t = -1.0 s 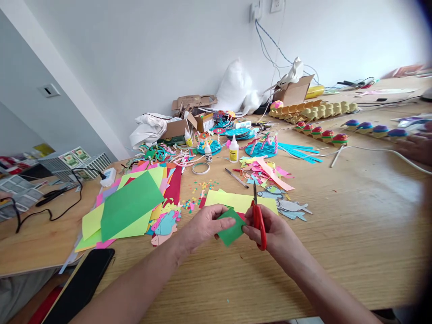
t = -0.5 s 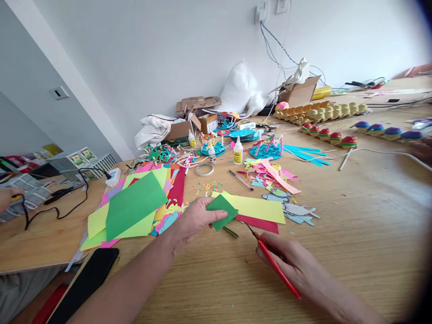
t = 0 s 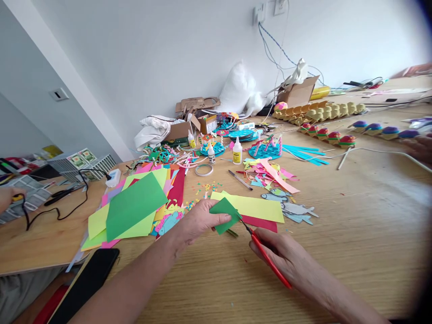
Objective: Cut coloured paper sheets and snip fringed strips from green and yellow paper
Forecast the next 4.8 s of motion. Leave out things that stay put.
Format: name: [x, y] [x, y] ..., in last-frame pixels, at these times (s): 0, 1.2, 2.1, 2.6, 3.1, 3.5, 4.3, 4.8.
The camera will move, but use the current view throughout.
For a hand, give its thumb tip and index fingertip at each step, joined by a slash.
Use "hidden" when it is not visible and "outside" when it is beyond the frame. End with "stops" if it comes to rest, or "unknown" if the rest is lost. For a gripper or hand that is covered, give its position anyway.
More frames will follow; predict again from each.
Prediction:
small green paper piece: [225, 215] [227, 218] [227, 222] [230, 225] [230, 227] [233, 231] [234, 235] [235, 239]
left hand: [235, 219]/[235, 214] [237, 221]/[234, 220] [235, 215]/[236, 218] [237, 218]/[241, 220] [237, 221]/[239, 223] [241, 224]/[243, 227] [237, 219]/[233, 232] [238, 224]/[233, 237]
right hand: [251, 239]/[255, 256] [251, 240]/[258, 257] [250, 242]/[263, 262] [248, 240]/[261, 259] [248, 241]/[261, 260] [247, 243]/[261, 259] [249, 243]/[260, 262] [249, 245]/[260, 266]

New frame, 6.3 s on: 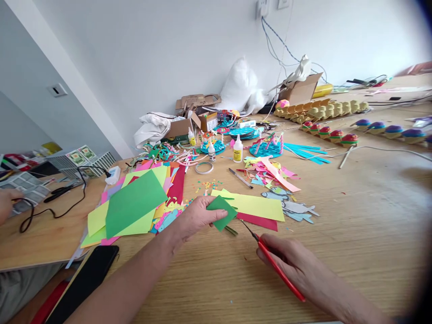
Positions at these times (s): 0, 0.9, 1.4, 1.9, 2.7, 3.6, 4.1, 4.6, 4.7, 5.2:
red-handled scissors: [271, 257] [264, 252] [265, 254] [265, 255] [263, 254] [260, 252] [259, 252] [259, 252] [259, 252] [267, 247]
small green paper piece: [223, 212] [228, 218] [228, 220] [229, 222] [231, 228] [233, 233] [234, 235] [234, 236] [234, 236] [229, 233]
left hand: [232, 214]/[233, 211] [238, 220]/[238, 219] [238, 222]/[237, 221] [235, 216]/[236, 220] [238, 221]/[237, 225] [241, 227]/[241, 231] [238, 221]/[233, 232] [238, 223]/[234, 233] [238, 224]/[234, 233] [233, 220]/[225, 231]
right hand: [257, 247]/[267, 264] [251, 240]/[258, 257] [253, 243]/[266, 262] [252, 244]/[267, 263] [249, 243]/[264, 264] [248, 244]/[261, 263] [247, 242]/[257, 261] [246, 243]/[256, 261] [247, 243]/[257, 262] [250, 242]/[261, 256]

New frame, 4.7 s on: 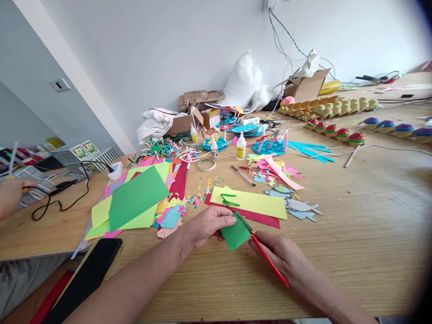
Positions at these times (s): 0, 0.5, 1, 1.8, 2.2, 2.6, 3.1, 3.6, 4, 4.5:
red-handled scissors: [261, 248] [269, 244] [264, 220] [266, 251] [264, 249] stops
small green paper piece: [236, 232] [231, 229] [235, 226] [227, 210] [228, 210] [228, 210] [229, 210] [230, 211] [228, 213] [229, 216]
left hand: [240, 220]/[236, 229] [235, 216]/[226, 227] [246, 228]/[245, 228] [239, 214]/[237, 213] [240, 216]/[236, 207] [239, 216]/[236, 208] [241, 217]/[237, 207] [240, 218]/[237, 208] [238, 216]/[236, 208] [236, 211]/[234, 216]
right hand: [249, 239]/[259, 258] [252, 238]/[262, 252] [245, 227]/[253, 224] [251, 238]/[264, 258] [251, 236]/[263, 256] [250, 235]/[258, 253] [250, 235]/[260, 253] [251, 236]/[261, 255] [252, 237]/[261, 256] [250, 238]/[262, 258]

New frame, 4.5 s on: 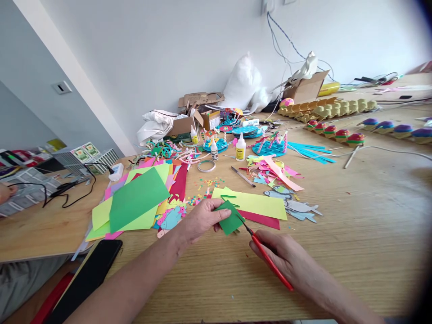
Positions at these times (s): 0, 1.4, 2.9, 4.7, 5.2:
red-handled scissors: [263, 250] [257, 249] [257, 249] [254, 238] [256, 235]
small green paper piece: [229, 217] [233, 227] [233, 230] [233, 226] [234, 224]
left hand: [235, 211]/[234, 217] [238, 222]/[236, 228] [234, 218]/[227, 229] [240, 233]/[236, 235] [239, 228]/[235, 234]
right hand: [250, 239]/[262, 259] [245, 238]/[251, 256] [247, 238]/[255, 259] [245, 233]/[245, 233] unknown

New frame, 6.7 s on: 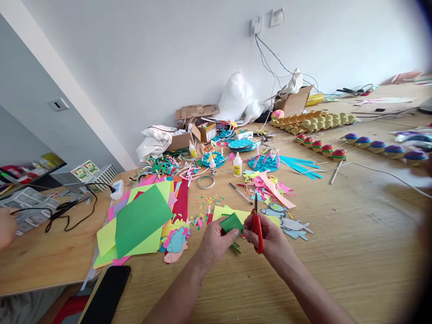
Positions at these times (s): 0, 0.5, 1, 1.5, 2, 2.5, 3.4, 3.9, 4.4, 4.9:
red-handled scissors: [257, 225] [252, 224] [255, 259] [256, 260] [257, 260] [258, 261] [259, 260] [259, 261] [258, 260] [257, 264]
small green paper piece: [232, 224] [225, 221] [217, 215] [223, 218] [226, 220] [227, 221] [232, 227] [233, 230] [236, 235] [235, 240]
left hand: [243, 230]/[242, 229] [238, 227]/[235, 233] [230, 222]/[232, 223] [236, 226]/[238, 226] [239, 229]/[241, 227] [240, 231]/[242, 229] [240, 228]/[235, 237] [236, 227]/[234, 235] [238, 229]/[238, 237] [238, 235]/[237, 241]
right hand: [240, 231]/[246, 227] [237, 228]/[242, 227] [242, 249]/[251, 267] [242, 248]/[251, 267] [243, 251]/[250, 266] [245, 250]/[253, 270] [245, 250]/[252, 268] [245, 250]/[256, 270] [244, 249]/[252, 267] [244, 253]/[253, 274]

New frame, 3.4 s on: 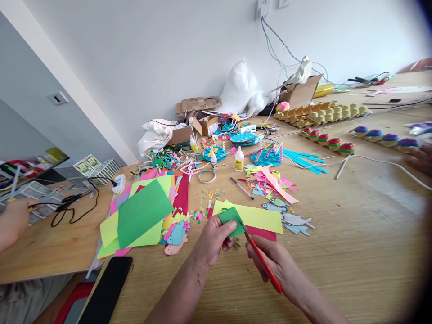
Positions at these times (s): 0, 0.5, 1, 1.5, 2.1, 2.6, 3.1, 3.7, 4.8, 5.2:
red-handled scissors: [259, 254] [258, 255] [258, 254] [256, 258] [255, 261] [255, 231] [253, 235] [254, 258] stops
small green paper piece: [232, 221] [232, 224] [235, 229] [234, 233] [236, 240] [235, 236] [224, 219] [223, 216] [224, 216] [224, 219]
left hand: [239, 223]/[235, 231] [236, 221]/[234, 229] [237, 223]/[237, 231] [238, 229]/[237, 235] [238, 235]/[234, 243] [236, 229]/[238, 235] [232, 226]/[228, 237] [231, 222]/[229, 232] [234, 225]/[236, 231] [230, 223]/[229, 232]
right hand: [244, 244]/[251, 261] [244, 244]/[255, 263] [243, 242]/[251, 261] [243, 247]/[252, 267] [242, 249]/[254, 270] [242, 241]/[247, 235] [241, 235]/[248, 243] [241, 247]/[253, 265] [241, 246]/[246, 263] [241, 248]/[252, 267]

